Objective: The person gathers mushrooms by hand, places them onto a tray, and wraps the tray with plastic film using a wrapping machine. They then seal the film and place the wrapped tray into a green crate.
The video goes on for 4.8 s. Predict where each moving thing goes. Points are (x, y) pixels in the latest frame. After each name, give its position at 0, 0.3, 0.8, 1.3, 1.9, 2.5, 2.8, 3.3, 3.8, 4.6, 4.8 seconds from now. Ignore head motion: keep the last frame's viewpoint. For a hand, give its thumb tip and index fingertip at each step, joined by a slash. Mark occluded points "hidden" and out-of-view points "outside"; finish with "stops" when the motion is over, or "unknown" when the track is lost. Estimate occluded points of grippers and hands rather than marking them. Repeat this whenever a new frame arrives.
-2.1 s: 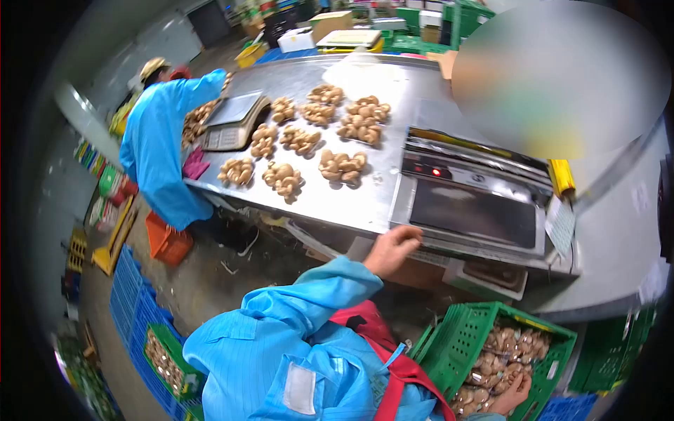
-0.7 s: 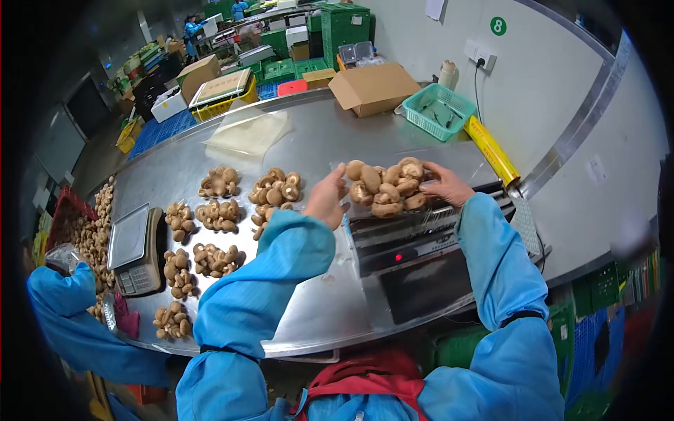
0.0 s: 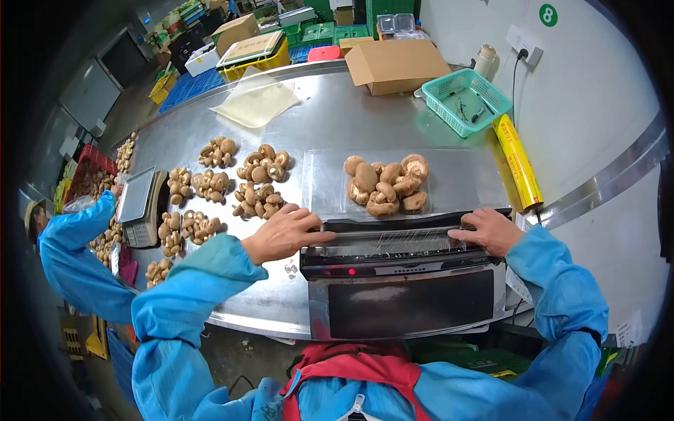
clear tray of mushrooms: (386, 184) (386, 184) (386, 184) (390, 180) (394, 290) (388, 293) (387, 296) (391, 337) outside (509, 409) (506, 403)
clear plastic wrapping film: (392, 241) (389, 235) (384, 146) (389, 177) hidden hidden hidden hidden hidden hidden hidden
left hand: (309, 237)/(333, 235) (331, 232)/(335, 230) (316, 133)/(333, 109) (345, 168)/(355, 151) (345, 275)/(358, 281) (317, 291)/(332, 288) (336, 291)/(335, 297) (362, 299)/(355, 298) (346, 420)/(387, 407) (380, 375)/(391, 375) (408, 384)/(412, 381)
right hand: (477, 238)/(457, 233) (457, 225)/(458, 221) (462, 140)/(443, 122) (435, 172)/(425, 156) (442, 268)/(430, 271) (442, 282)/(436, 288) (449, 289)/(440, 299) (434, 338)/(428, 337) (387, 413)/(376, 409) outside/(501, 413) (507, 416)/(503, 406)

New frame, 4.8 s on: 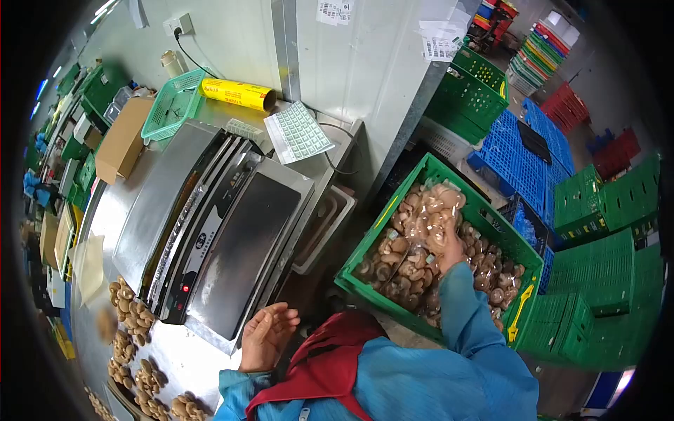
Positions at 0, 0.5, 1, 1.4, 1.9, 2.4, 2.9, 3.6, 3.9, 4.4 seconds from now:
clear tray of mushrooms: (187, 407) (187, 407) (187, 407) (189, 407) (131, 357) (138, 221) (133, 224) (133, 224) (146, 221) (156, 234)
clear plastic wrapping film: hidden hidden hidden hidden hidden hidden (165, 244) (112, 201) (142, 217) hidden
left hand: (263, 312)/(280, 306) (276, 318)/(287, 308) (174, 405)/(173, 401) (170, 413)/(174, 409) (122, 379)/(124, 369) (115, 247)/(127, 247) (145, 296)/(148, 286) (92, 243)/(86, 219) (123, 244)/(118, 227) (126, 259)/(139, 253)
right hand: (449, 220)/(437, 220) (430, 201)/(419, 203) (232, 299)/(230, 284) (192, 407)/(190, 389) (133, 344)/(128, 324) (145, 191)/(149, 185) (192, 182)/(181, 194) (139, 147)/(119, 161) (154, 172)/(139, 177) (155, 186)/(161, 199)

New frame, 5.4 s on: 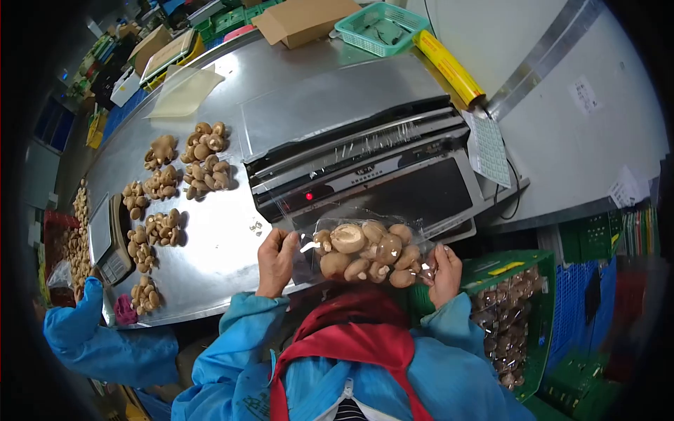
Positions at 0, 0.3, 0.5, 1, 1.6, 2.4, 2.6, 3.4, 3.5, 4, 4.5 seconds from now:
clear tray of mushrooms: (368, 254) (368, 249) (364, 266) (350, 360) (358, 348) (518, 295) hidden hidden hidden hidden hidden
clear tray of mushrooms: (207, 177) (207, 177) (207, 177) (207, 177) (207, 177) (207, 177) (207, 177) (213, 176) (214, 176) (186, 146) (321, 100)
left hand: (295, 236)/(295, 242) (322, 216)/(316, 216) (335, 239)/(336, 242) (331, 356)/(368, 347) (299, 324)/(347, 322) (444, 338)/(446, 329) (406, 330)/(420, 321) (178, 169)/(188, 173) (184, 172)/(197, 176) (138, 151)/(160, 149) (257, 101)/(265, 111)
right hand: (440, 242)/(435, 254) (412, 243)/(402, 246) (389, 264)/(383, 269) (395, 283)/(389, 270) (390, 391)/(389, 361) (519, 319)/(519, 328) (526, 326)/(532, 318) (224, 172)/(235, 155) (219, 175)/(229, 157) (212, 133)/(233, 110) (372, 87)/(374, 76)

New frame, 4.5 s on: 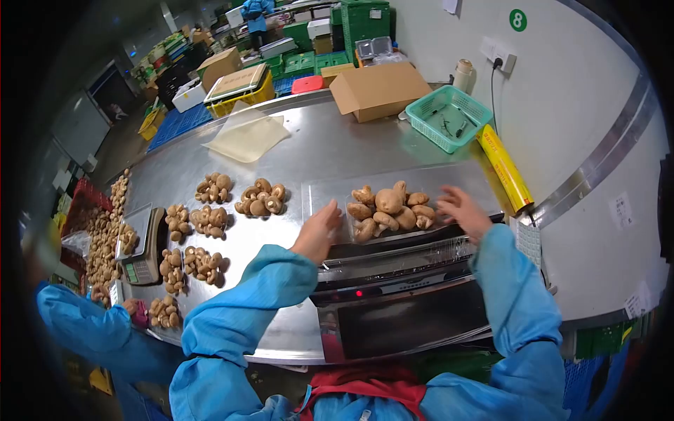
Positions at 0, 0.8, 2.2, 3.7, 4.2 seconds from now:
clear tray of mushrooms: (391, 210) (391, 210) (402, 321) outside outside
left hand: (332, 200)/(335, 203) (331, 256)/(332, 259) (352, 313)/(365, 312) (331, 399)/(354, 396) (321, 413)/(350, 415)
right hand: (439, 206)/(441, 190) (474, 222)/(473, 221) (460, 295)/(449, 303) outside outside

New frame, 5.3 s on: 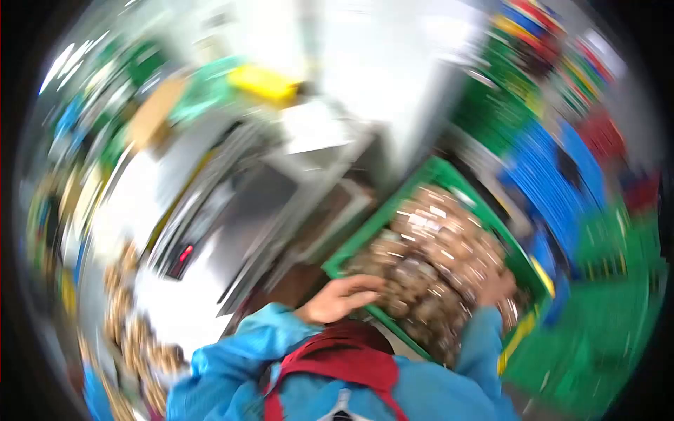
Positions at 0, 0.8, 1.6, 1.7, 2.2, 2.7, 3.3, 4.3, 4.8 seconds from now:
clear tray of mushrooms: (165, 360) (163, 359) (113, 277) (117, 247) (152, 189) (142, 189) (142, 189) (151, 198) (189, 245)
clear plastic wrapping film: hidden hidden hidden hidden hidden (172, 211) (109, 194) hidden hidden
left hand: (371, 297)/(381, 283) (144, 362)/(148, 359) (101, 290)/(107, 282) (101, 263)/(109, 256) (127, 210)/(139, 208) (144, 251)/(149, 240) (85, 247)/(85, 245) (135, 219)/(147, 217) (173, 274)/(184, 268)
right hand: (489, 275)/(498, 273) (173, 357)/(178, 353) (119, 263)/(120, 253) (125, 230)/(129, 224) (168, 161)/(173, 162) (207, 163)/(196, 170) (160, 112)/(160, 114) (172, 158)/(173, 168) (224, 196)/(221, 210)

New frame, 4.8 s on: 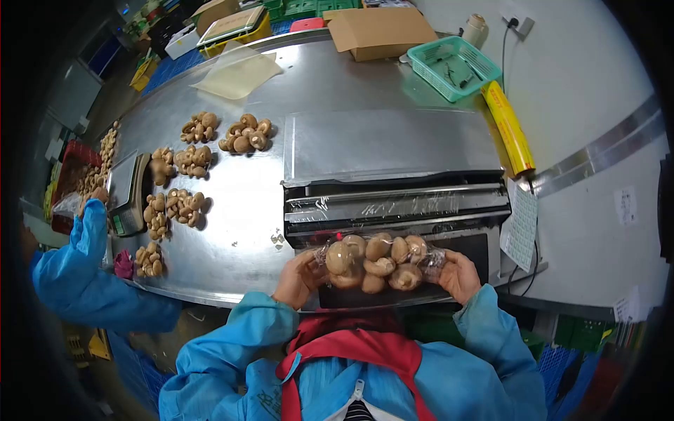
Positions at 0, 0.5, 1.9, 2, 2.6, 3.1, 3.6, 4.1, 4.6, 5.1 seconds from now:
clear tray of mushrooms: (376, 262) (372, 294) outside outside outside hidden hidden hidden hidden hidden
clear tray of mushrooms: (185, 206) (185, 206) (185, 206) (185, 206) (185, 206) (185, 206) (185, 206) (190, 207) (198, 212) (201, 207)
left hand: (315, 251)/(333, 254) (316, 264)/(315, 268) (338, 392)/(351, 389) (346, 395)/(360, 392) outside outside/(423, 410) (176, 254)/(177, 244) (170, 192)/(170, 191) (176, 201)/(178, 200) (170, 199)/(181, 195)
right hand: (445, 246)/(427, 250) (444, 294)/(435, 301) outside/(373, 416) outside/(398, 417) outside outside (276, 323)/(276, 312) (194, 205)/(204, 187) (196, 198)/(205, 197) (219, 201)/(226, 199)

